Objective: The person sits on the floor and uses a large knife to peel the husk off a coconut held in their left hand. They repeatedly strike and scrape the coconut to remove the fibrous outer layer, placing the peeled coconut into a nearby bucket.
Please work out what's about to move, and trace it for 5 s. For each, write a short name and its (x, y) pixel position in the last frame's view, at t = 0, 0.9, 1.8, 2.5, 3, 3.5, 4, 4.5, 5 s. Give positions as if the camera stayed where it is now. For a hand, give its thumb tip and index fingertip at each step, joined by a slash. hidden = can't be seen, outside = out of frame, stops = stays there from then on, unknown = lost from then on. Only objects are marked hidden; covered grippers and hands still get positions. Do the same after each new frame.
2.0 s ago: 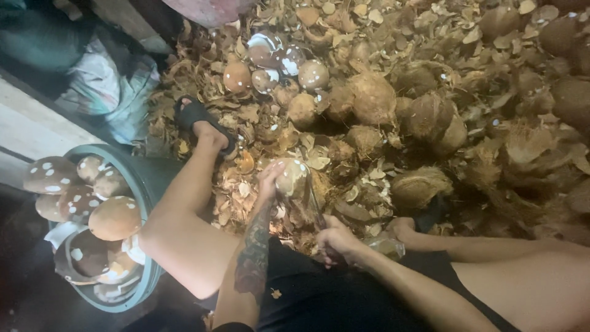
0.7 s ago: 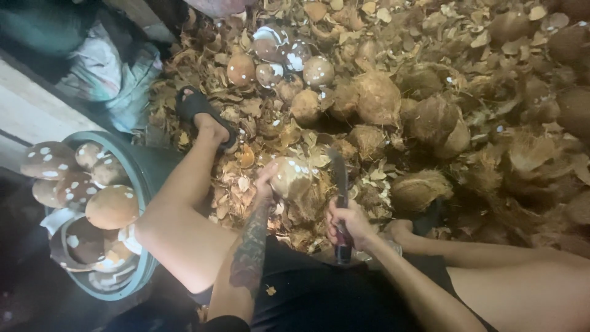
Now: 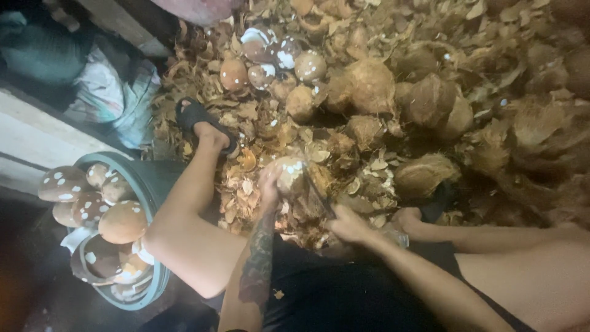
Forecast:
large curved knife: (322, 198) (344, 195) (317, 191) (491, 222) (315, 198) (354, 152) (326, 193) (368, 163) (326, 208)
left hand: (284, 164)/(279, 161) (284, 167)/(283, 163) (276, 163)/(279, 158) (294, 176)/(286, 156) (299, 180)/(293, 163) (293, 167)/(277, 156) (301, 174)/(281, 154) (295, 174)/(287, 159) (279, 168)/(281, 166)
right hand: (324, 229)/(326, 228) (338, 219)/(342, 217) (318, 202)/(319, 201) (362, 241)/(365, 241) (325, 238)/(325, 234) (331, 213)/(335, 209) (329, 228)/(326, 213) (346, 207)/(350, 201) (319, 227)/(323, 233)

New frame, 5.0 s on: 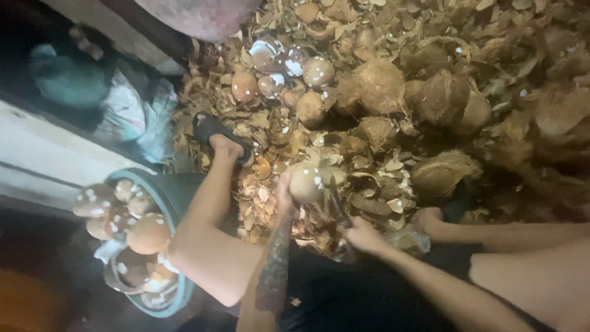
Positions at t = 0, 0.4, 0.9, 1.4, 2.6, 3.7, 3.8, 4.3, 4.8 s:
large curved knife: (339, 208) (359, 178) (333, 207) (346, 165) (341, 142) (341, 142) (341, 142) (341, 142) (357, 150)
coconut with white patches: (305, 183) (302, 179) (302, 176) (298, 174) (291, 151) (253, 101) (253, 107) stops
left hand: (290, 172)/(291, 169) (279, 169)/(293, 167) (275, 169)/(293, 161) (271, 168)/(292, 161) (294, 155)/(289, 136) (242, 158)/(230, 145) (247, 157)/(236, 144) (242, 165)/(243, 162) (245, 157)/(243, 154)
right hand: (333, 229)/(338, 234) (352, 213)/(354, 210) (341, 237)/(342, 210) (350, 203)/(354, 186) (287, 156)/(300, 128) (264, 110)/(264, 92) (274, 113)/(275, 104) (383, 160)/(389, 161) (384, 202)/(385, 176)

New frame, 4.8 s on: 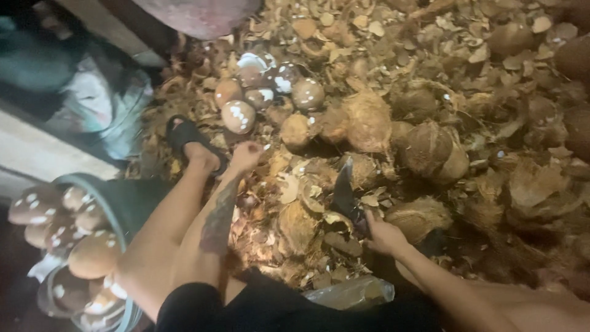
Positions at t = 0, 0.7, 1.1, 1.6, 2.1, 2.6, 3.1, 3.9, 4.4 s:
large curved knife: (348, 198) (353, 215) (358, 221) (354, 261) (353, 260) outside (372, 314) (349, 199) (378, 274)
tan coconut: (297, 131) (294, 141) (283, 179) (284, 219) (284, 235) (286, 230) (287, 232) (281, 241) (326, 265)
left hand: (217, 163)/(215, 158) (205, 164)/(194, 158) (219, 182)/(233, 161) (296, 209)/(281, 198) (283, 227)/(273, 214) (275, 212)/(276, 203) (280, 219)/(279, 205) (292, 248)/(274, 215) (339, 288)/(333, 235)
right hand: (363, 241)/(368, 211) (376, 253)/(373, 238) (368, 254)/(371, 234) (357, 269)/(360, 251) (362, 271)/(367, 267) outside (339, 303)/(340, 306) (359, 224)/(369, 208) (342, 230)/(332, 246)

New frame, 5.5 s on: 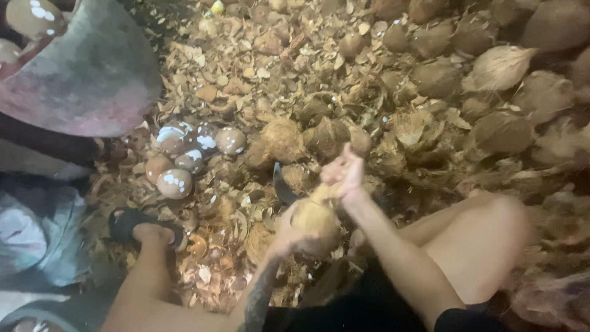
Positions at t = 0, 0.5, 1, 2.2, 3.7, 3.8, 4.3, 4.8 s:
large curved knife: (282, 187) (282, 187) (282, 187) (284, 192) (296, 249) (285, 244) (291, 250) (299, 257)
tan coconut: (314, 227) (261, 236) (279, 229) (221, 247) (242, 238) (243, 241) (242, 235) (243, 236)
tuft of husk fiber: (327, 187) (410, 132) hidden hidden hidden hidden hidden hidden
left hand: (323, 250)/(316, 206) (260, 239)/(251, 212) (292, 257)/(277, 208) (194, 247)/(212, 230) (219, 225)/(237, 219) stops
right hand: (351, 138)/(351, 165) (421, 126)/(421, 114) (290, 215)/(284, 200) (310, 219)/(311, 200) (308, 281)/(315, 274) (313, 279)/(313, 274) (304, 288)/(311, 278) (311, 278)/(316, 268)

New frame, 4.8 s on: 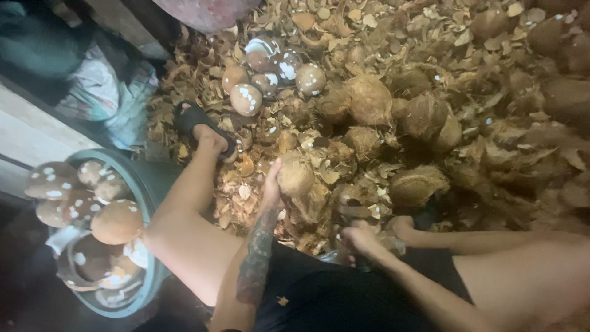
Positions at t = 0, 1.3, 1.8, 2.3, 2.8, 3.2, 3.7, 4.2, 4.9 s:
large curved knife: (346, 217) (335, 209) (415, 264) (422, 245) (360, 181) (355, 208) (351, 229) (335, 204) (376, 264)
left hand: (279, 152)/(291, 159) (274, 152)/(293, 153) (280, 161)/(296, 161) (281, 161)/(292, 157) (284, 164)/(296, 157) (272, 164)/(291, 155) (283, 169)/(293, 155) (283, 168)/(300, 158) (289, 161)/(302, 161)
right hand: (341, 239)/(346, 233) (339, 240)/(343, 231) (354, 256)/(352, 251) (365, 246)/(362, 250) (348, 245)/(352, 240) (348, 242)/(354, 242) (349, 242)/(348, 246) (347, 243)/(350, 250) (343, 245)/(349, 245)

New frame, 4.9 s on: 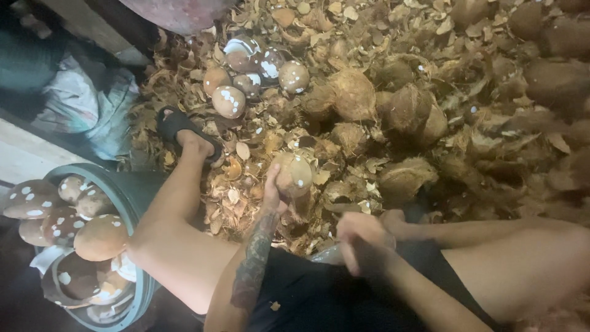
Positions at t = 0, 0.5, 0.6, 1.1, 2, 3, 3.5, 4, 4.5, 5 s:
large curved knife: (369, 258) (432, 266) (341, 226) (445, 271) (323, 200) (432, 292) (389, 205) (340, 176) (327, 199) (334, 212)
tan coconut: (292, 175) (287, 172) (290, 171) (283, 172) (289, 173) (287, 178) (283, 176) (281, 174) stops
left hand: (276, 160)/(290, 159) (268, 161)/(282, 157) (273, 159)/(282, 154) (255, 163)/(275, 154) (267, 169)/(278, 154) (269, 160)/(281, 159) (268, 162)/(276, 160) (265, 159)/(276, 157) (258, 157)/(269, 149) (255, 160)/(272, 153)
right hand: (336, 241)/(341, 241) (337, 257)/(340, 219) (324, 241)/(326, 227) (338, 264)/(341, 254) (328, 238)/(328, 238) (340, 258)/(353, 240) (354, 267)/(348, 247) (334, 235)/(333, 231) (333, 244)/(333, 237) (333, 243)/(334, 240)

